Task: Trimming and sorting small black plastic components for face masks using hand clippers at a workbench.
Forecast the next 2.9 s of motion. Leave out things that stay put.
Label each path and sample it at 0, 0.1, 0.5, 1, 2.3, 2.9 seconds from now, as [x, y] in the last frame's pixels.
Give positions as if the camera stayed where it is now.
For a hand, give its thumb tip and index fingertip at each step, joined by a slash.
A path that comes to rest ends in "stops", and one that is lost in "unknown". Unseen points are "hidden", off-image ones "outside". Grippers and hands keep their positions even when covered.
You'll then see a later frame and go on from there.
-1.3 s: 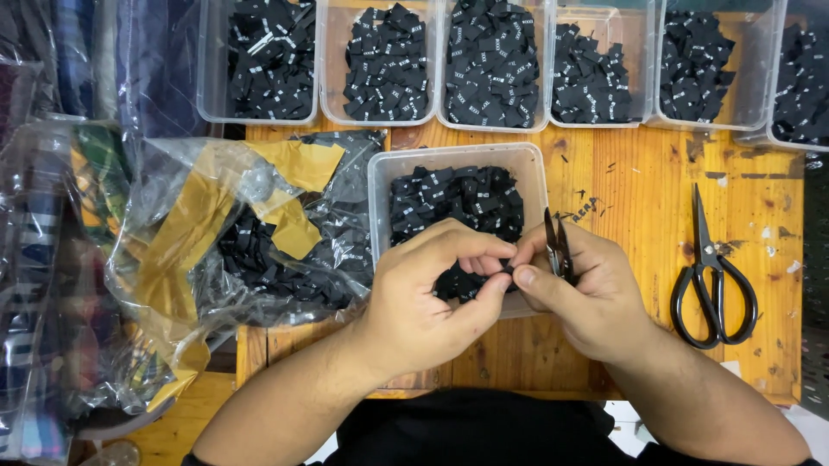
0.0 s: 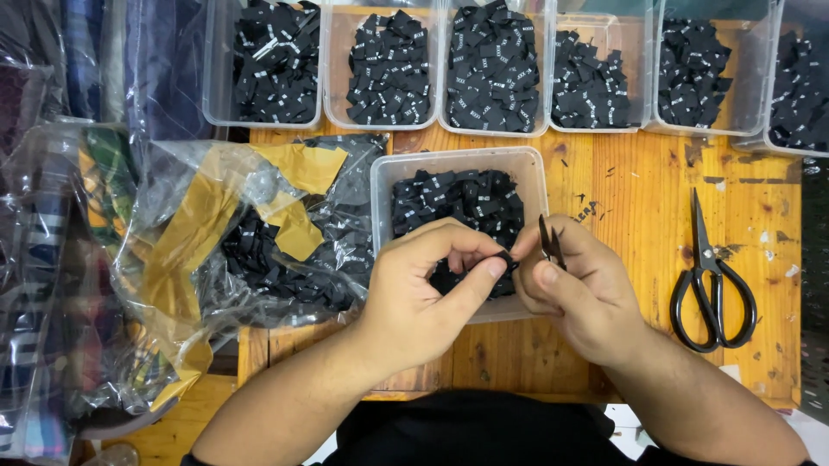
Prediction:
small black thread clippers: [551, 247] [548, 248] [556, 254] [547, 257] [542, 266] [539, 265]
right hand: [541, 267]/[514, 258] [536, 272]/[514, 266] [516, 273]/[519, 269] [516, 278]/[516, 271] [509, 283]/[512, 279] [507, 284]/[510, 280]

